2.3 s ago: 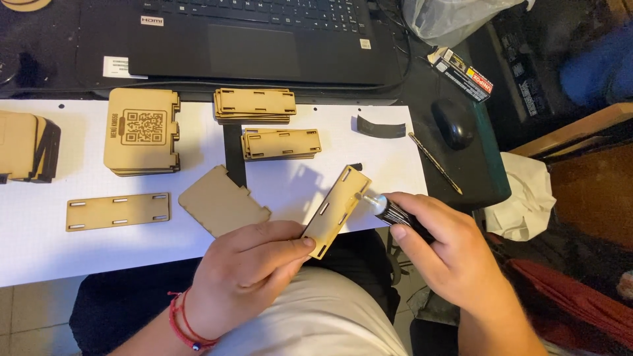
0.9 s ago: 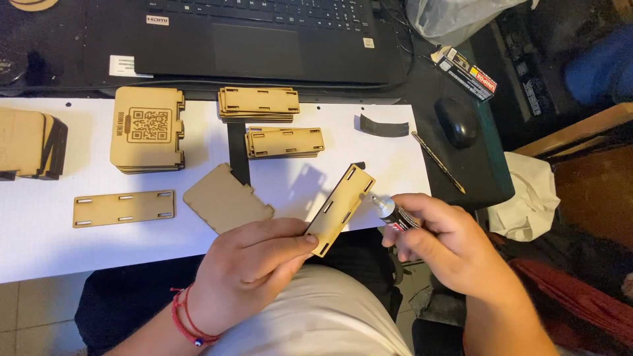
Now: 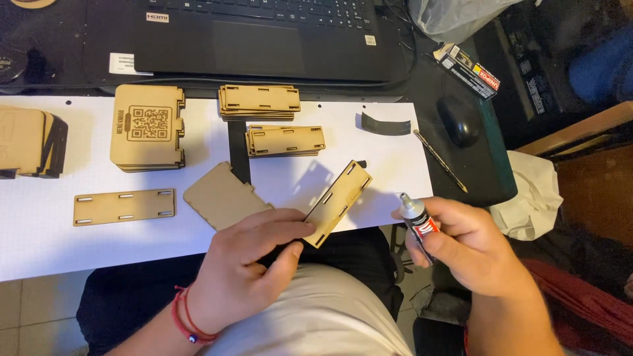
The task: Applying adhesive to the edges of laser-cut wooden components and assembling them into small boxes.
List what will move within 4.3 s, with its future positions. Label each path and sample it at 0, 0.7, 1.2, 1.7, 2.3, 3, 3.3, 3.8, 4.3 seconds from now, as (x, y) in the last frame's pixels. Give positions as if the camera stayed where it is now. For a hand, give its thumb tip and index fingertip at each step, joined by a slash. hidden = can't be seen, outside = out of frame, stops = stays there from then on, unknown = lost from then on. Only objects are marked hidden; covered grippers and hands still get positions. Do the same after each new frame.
narrow slotted wooden strip: (336, 204) (322, 194) (319, 181) (315, 191) stops
Unipox glue tube: (420, 222) (538, 204) (488, 195) (436, 214) (422, 217) (390, 235) (392, 235) (398, 237) (395, 243)
tabbed wooden panel with QR code: (226, 199) (226, 199) (226, 199) (226, 199) (226, 199) (232, 214) (235, 218) (256, 242) (261, 294)
left hand: (299, 244)/(311, 234) (287, 228)/(301, 223) (284, 219)/(299, 213) (287, 214)/(301, 213) (230, 187)/(223, 169) (257, 254)/(217, 185) (253, 253)/(226, 184) (255, 279)/(229, 188) (234, 313)/(268, 195)
right hand: (429, 240)/(402, 224) (532, 225)/(508, 197) (487, 213)/(471, 185) (432, 227)/(420, 207) (415, 227)/(411, 210) (402, 244)/(380, 232) (402, 244)/(380, 231) (409, 253)/(387, 234) (408, 262)/(383, 238)

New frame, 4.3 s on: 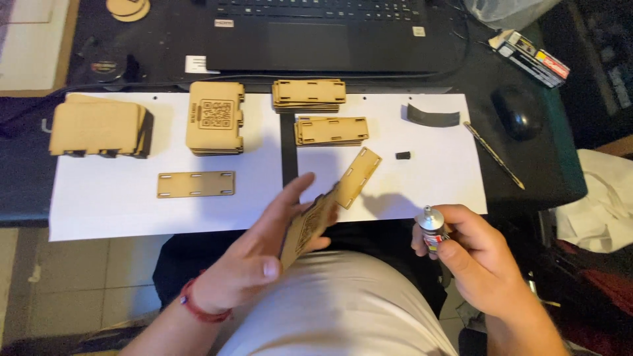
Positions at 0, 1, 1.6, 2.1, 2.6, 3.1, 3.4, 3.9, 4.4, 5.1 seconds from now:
Unipox glue tube: (434, 231) (413, 250) (392, 240) (386, 233) (390, 242) (387, 248) (389, 234) (391, 239) (397, 230) (391, 232)
tabbed wooden panel with QR code: (308, 227) (346, 228) (319, 255) (321, 258) (321, 261) (321, 263) (321, 264) (321, 265) (321, 269) (322, 276)
left hand: (282, 268)/(313, 178) (303, 217)/(335, 218) (318, 228)/(315, 238) (322, 233)/(314, 244) (322, 236)/(319, 245) (321, 238)/(319, 247) (323, 239)/(322, 247) (324, 241)/(319, 250) (327, 244)/(326, 252) (326, 255)/(324, 259)
right hand: (446, 249)/(422, 227) (432, 261)/(399, 248) (403, 252)/(398, 223) (399, 246)/(392, 219) (405, 253)/(395, 224) (402, 258)/(387, 234) (402, 248)/(391, 225) (404, 251)/(392, 227) (411, 241)/(401, 216) (406, 240)/(396, 211)

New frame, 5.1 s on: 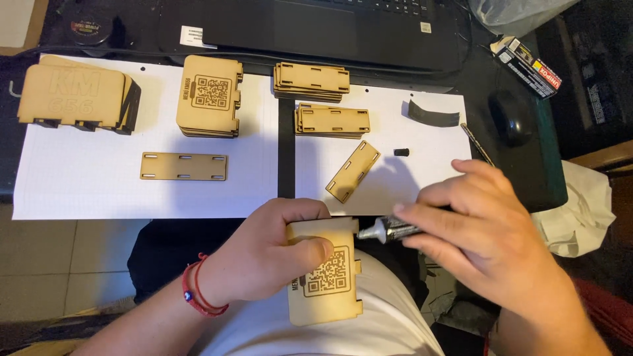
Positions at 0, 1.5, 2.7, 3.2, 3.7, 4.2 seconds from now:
Unipox glue tube: (395, 228) (399, 220) (393, 274) (402, 272) (395, 276) (398, 281)
tabbed wooden panel with QR code: (323, 271) (325, 277) (318, 245) stops
left hand: (325, 249)/(323, 253) (328, 255)/(312, 263) (327, 218)/(318, 227) (325, 217)/(320, 225) stops
right hand: (408, 237)/(401, 207) (412, 237)/(406, 208) (405, 289)/(391, 257) (415, 287)/(403, 255) (407, 287)/(397, 258) (412, 292)/(399, 260)

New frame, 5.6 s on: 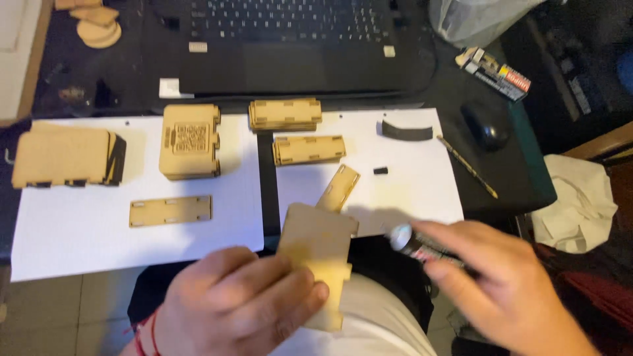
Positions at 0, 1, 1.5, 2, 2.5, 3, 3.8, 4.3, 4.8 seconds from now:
Unipox glue tube: (420, 247) (408, 261) (420, 260) (422, 258) (422, 244) (421, 249) (410, 284) (411, 279) (419, 273)
tabbed wooden panel with QR code: (315, 265) (323, 276) (328, 278) (330, 278) (331, 276) (332, 277) (332, 268) (330, 265) (328, 263)
left hand: (303, 289)/(323, 292) (301, 284)/(323, 301) (312, 287)/(327, 302) (319, 291)/(330, 303) (324, 291)/(333, 301) (325, 290)/(333, 301) (335, 296)/(327, 297) (322, 290)/(330, 294) (316, 292)/(332, 292)
right hand: (431, 264)/(422, 222) (418, 269)/(392, 247) (410, 281)/(406, 259) (418, 274)/(403, 246) (416, 261)/(413, 259) (416, 264)/(406, 256) (407, 299)/(385, 277) (408, 297)/(391, 263) (416, 291)/(401, 255)

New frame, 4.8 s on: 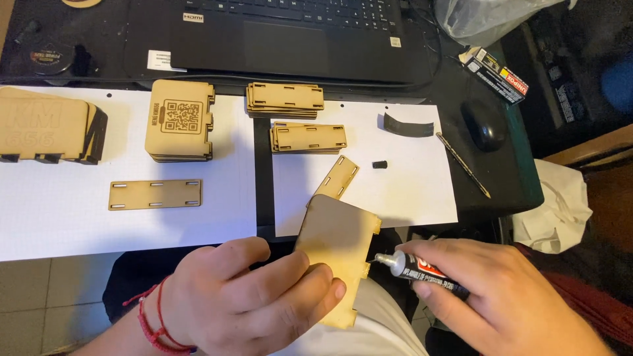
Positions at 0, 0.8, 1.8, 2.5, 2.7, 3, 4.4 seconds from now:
Unipox glue tube: (420, 270) (443, 270) (409, 291) (412, 296) (409, 289) (408, 287) (403, 304)
tabbed wooden panel with QR code: (333, 257) (325, 270) (330, 225) (330, 227) (331, 228) stops
left hand: (320, 286)/(338, 288) (332, 264)/(309, 275) (324, 262)/(343, 251) (330, 258)/(343, 253) (324, 263)/(344, 252) (325, 260)/(343, 253) (314, 274)/(339, 260)
right hand: (417, 288)/(402, 251) (444, 289)/(422, 244) (410, 308)/(393, 261) (414, 317)/(397, 265) (408, 312)/(399, 254) (405, 305)/(395, 255) (404, 332)/(386, 277)

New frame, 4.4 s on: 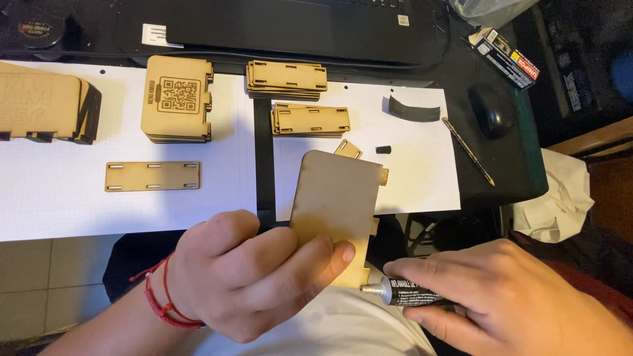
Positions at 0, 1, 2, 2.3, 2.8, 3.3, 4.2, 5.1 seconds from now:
Unipox glue tube: (408, 292) (519, 155) (469, 128) (434, 149) (448, 151) stops
tabbed wooden panel with QR code: (333, 218) (281, 192) (177, 196) (157, 197) (327, 200) (352, 171) (408, 205) (448, 168)
left hand: (318, 260)/(343, 246) (239, 225)/(283, 210) unknown
right hand: (407, 319)/(389, 264) (531, 185)/(486, 169) (472, 143)/(455, 122) (430, 161)/(427, 138) (439, 181)/(436, 175) (388, 248)/(384, 239) (506, 204)/(490, 184) (471, 168)/(498, 140)

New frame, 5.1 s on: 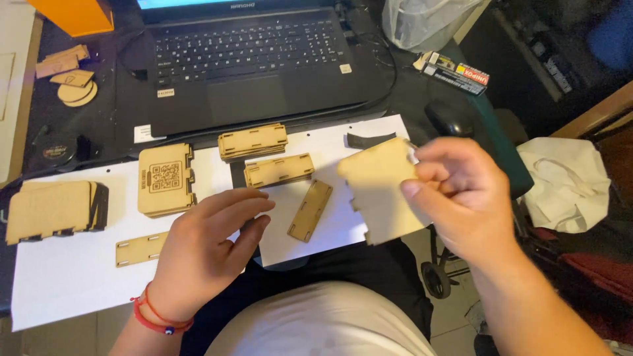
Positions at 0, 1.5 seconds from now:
left hand: (262, 222)/(271, 206) (287, 249)/(291, 226)
right hand: (406, 186)/(418, 159) (313, 212)/(308, 219)

